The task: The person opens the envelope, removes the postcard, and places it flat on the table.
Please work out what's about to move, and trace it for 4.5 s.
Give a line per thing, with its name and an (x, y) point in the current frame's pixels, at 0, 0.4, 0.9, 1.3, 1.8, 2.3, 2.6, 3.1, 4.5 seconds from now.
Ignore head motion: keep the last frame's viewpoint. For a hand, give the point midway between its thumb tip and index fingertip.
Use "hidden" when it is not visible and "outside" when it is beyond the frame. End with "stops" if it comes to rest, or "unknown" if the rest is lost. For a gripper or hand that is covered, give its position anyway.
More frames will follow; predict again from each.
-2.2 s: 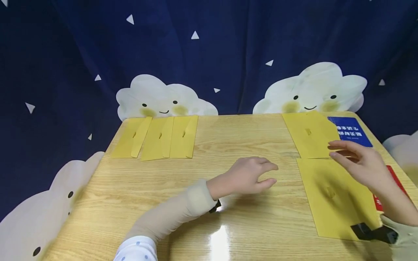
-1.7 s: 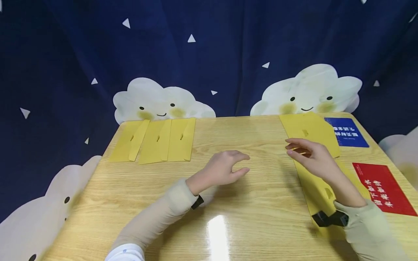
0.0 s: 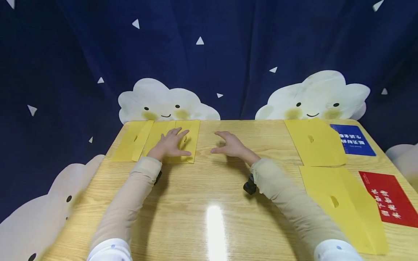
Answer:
yellow envelope: (185, 141) (185, 141) (188, 141) (190, 141) (194, 143) (197, 145) (199, 147) (203, 150) (217, 160)
left hand: (192, 142) (185, 144) (186, 148) (190, 148) (194, 151) (198, 154) (199, 156) (202, 158) (212, 171)
right hand: (215, 142) (202, 146) (195, 153) (199, 153) (203, 156) (207, 160) (209, 161) (214, 165) (229, 176)

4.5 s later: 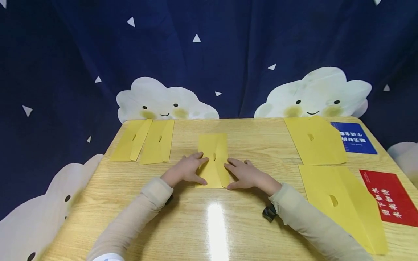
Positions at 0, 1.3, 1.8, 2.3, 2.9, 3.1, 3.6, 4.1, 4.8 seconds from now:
yellow envelope: (213, 159) (227, 169) (232, 175) (239, 179) (242, 184) stops
left hand: (210, 170) (224, 182) (230, 187) (235, 193) (237, 196) (239, 188) (247, 179) (247, 182) (244, 180)
right hand: (227, 175) (244, 185) (250, 189) (249, 177) (251, 183) stops

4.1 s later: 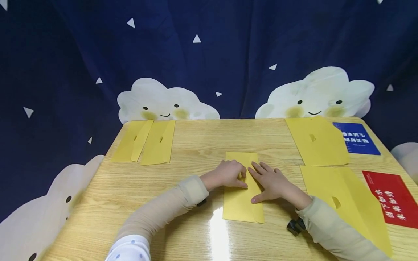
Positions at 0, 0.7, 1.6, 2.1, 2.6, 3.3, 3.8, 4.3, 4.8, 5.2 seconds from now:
left hand: (247, 183) (245, 181) (243, 182) (243, 182) (243, 182) (243, 182) (244, 182) (246, 182) (247, 172) (253, 172)

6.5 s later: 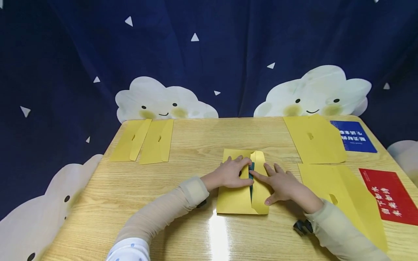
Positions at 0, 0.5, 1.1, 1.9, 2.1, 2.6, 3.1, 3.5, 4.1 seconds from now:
dark green postcard: (251, 178) (252, 181) (253, 182) (255, 184) (255, 185) (256, 185) (258, 186) (258, 185) (262, 185)

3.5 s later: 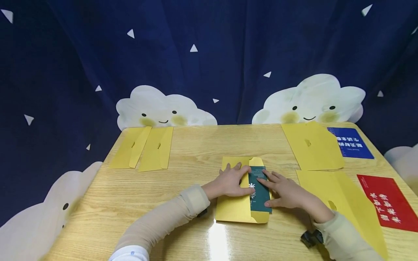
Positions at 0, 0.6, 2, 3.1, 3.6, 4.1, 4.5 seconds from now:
dark green postcard: (254, 188) (256, 188) (266, 184) (279, 179) (287, 177) (293, 175) (296, 176)
left hand: (255, 179) (255, 179) (255, 180) (256, 182) (256, 186) (245, 193) (239, 208)
right hand: (261, 191) (265, 189) (277, 184) (291, 178) (300, 176) (307, 176) (309, 177)

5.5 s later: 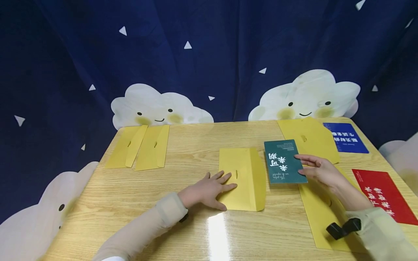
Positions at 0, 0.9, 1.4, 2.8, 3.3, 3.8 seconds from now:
yellow envelope: (237, 178) hidden hidden (233, 147) (232, 143) (232, 143)
dark green postcard: (284, 162) (279, 151) (276, 145) (268, 138) stops
right hand: (296, 163) (291, 151) (288, 146) (281, 137) stops

